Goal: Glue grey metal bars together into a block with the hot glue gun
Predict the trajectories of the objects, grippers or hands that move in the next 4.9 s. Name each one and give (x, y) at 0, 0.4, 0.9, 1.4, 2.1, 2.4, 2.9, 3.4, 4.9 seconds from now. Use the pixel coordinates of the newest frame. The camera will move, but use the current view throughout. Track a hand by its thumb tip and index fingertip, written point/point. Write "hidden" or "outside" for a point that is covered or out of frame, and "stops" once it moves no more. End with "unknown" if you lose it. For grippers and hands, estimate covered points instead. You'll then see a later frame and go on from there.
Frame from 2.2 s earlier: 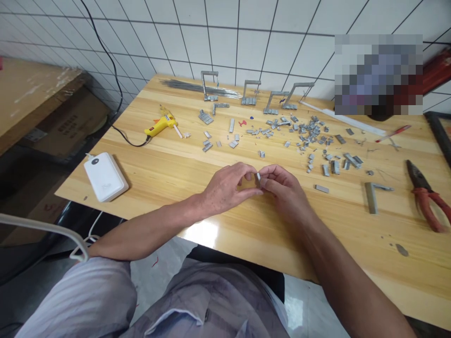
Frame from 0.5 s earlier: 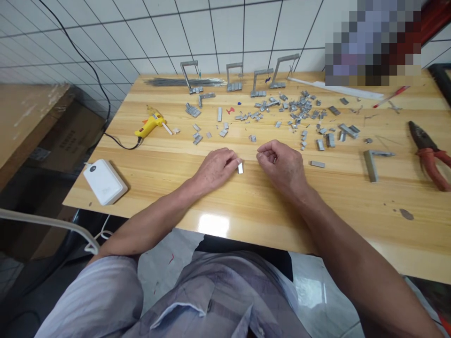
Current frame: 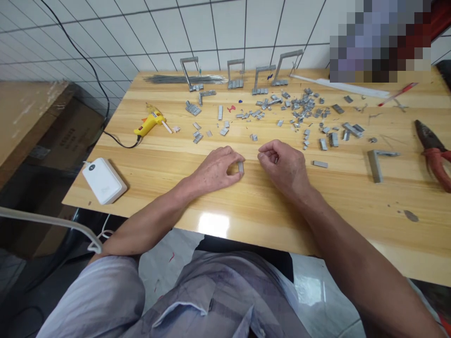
grey metal bar: (241, 168) (238, 164) (238, 168) (242, 167) (245, 164) (245, 163) (249, 160) (249, 161) (249, 169)
grey metal bar: (320, 164) (320, 164) (320, 164) (320, 164) (320, 164) (320, 164) (320, 164) (317, 163) (253, 168)
left hand: (240, 171)/(244, 163) (235, 166)/(238, 167) (237, 173)/(238, 165) (239, 171)/(244, 163) (244, 166)/(246, 159) (246, 163)/(246, 161) (247, 163)/(250, 153) (248, 165)/(249, 160) (247, 173)/(250, 165)
right hand: (262, 156)/(260, 154) (261, 156)/(258, 155) (261, 156)/(259, 155) (259, 158)/(257, 157) (255, 161)/(252, 160) (252, 162)/(247, 161) (318, 165)/(330, 166) (313, 165)/(317, 162) (258, 175)/(255, 166)

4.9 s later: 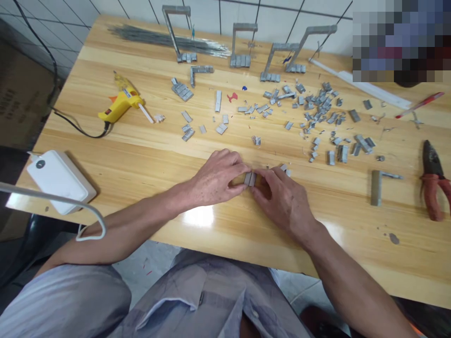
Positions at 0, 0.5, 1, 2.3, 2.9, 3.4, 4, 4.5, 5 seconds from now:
yellow hot glue gun: (123, 102) (123, 102) (123, 102) hidden (219, 167) stops
grey metal bar: (252, 179) (252, 179) (256, 180) (279, 159) (276, 170) (270, 171) stops
left hand: (245, 183)/(249, 173) (247, 185)/(250, 169) (161, 94)/(158, 101) unknown
right hand: (256, 186)/(254, 174) (255, 185)/(255, 172) (259, 185)/(258, 174) (277, 168)/(277, 150) (273, 176)/(271, 160) (269, 176)/(266, 162) stops

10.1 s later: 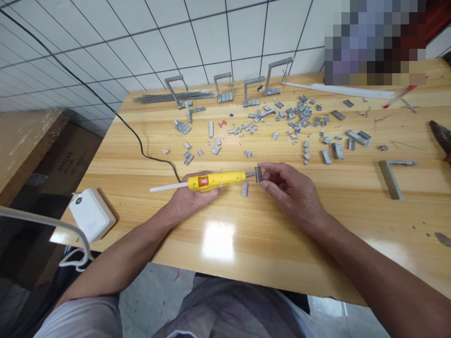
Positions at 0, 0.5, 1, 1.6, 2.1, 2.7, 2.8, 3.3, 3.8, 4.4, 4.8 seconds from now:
yellow hot glue gun: (216, 180) (218, 183) (218, 184) (218, 184) (218, 184) (219, 184) (218, 184) (185, 149) (143, 139) (145, 147) (145, 147)
grey metal bar: (259, 174) (259, 173) (259, 173) (259, 173) (259, 173) (259, 173) (259, 173) (264, 170) (251, 186) (252, 190) (251, 189)
left hand: (221, 189)/(219, 186) (224, 191)/(218, 192) (224, 192)/(217, 193) (223, 193)/(216, 194) (222, 193)/(214, 194) (223, 193)/(214, 196) (223, 193)/(216, 195) (197, 156)/(189, 157) (151, 144)/(143, 144) (244, 199)/(250, 184) (240, 195)/(247, 185)
right hand: (262, 180)/(256, 168) (263, 180)/(257, 168) (262, 180)/(256, 168) (262, 180)/(256, 168) (262, 179)/(257, 168) (262, 180)/(256, 167) (262, 180)/(256, 167) (265, 177)/(261, 164) (255, 191)/(250, 183) stops

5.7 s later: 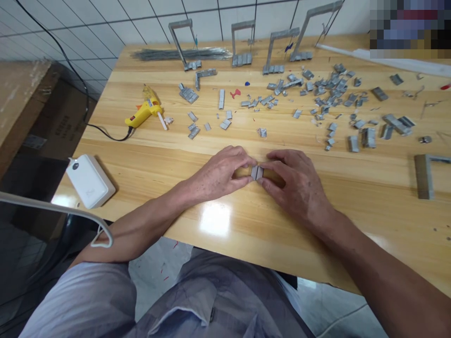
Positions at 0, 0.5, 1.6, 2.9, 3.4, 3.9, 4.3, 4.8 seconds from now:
right hand: (261, 175)/(257, 167) (263, 176)/(256, 168) (264, 178)/(257, 167) (263, 177)/(254, 167) (266, 177)/(255, 167) (265, 176)/(254, 168) (264, 177)/(253, 168) (293, 153)/(287, 143)

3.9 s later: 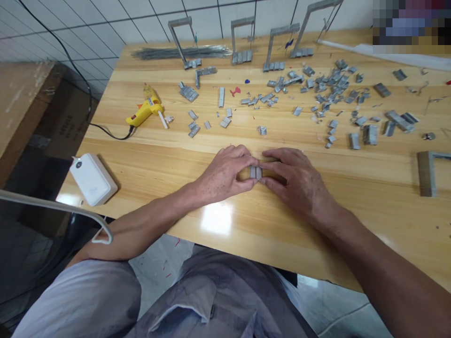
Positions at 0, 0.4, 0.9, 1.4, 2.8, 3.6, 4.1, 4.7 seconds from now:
grey metal bar: hidden hidden (287, 162) (287, 162) (291, 161) (259, 171) stops
left hand: (252, 178)/(260, 169) (253, 177)/(259, 169) (255, 180)/(258, 165) (254, 174)/(256, 162) (251, 173)/(253, 159) (251, 178)/(256, 163) (253, 178)/(259, 168) (254, 177)/(260, 168)
right hand: (265, 174)/(254, 166) (264, 175)/(253, 166) (293, 150)/(287, 140) (291, 161)/(294, 150) (290, 165)/(294, 157) (265, 176)/(257, 164) stops

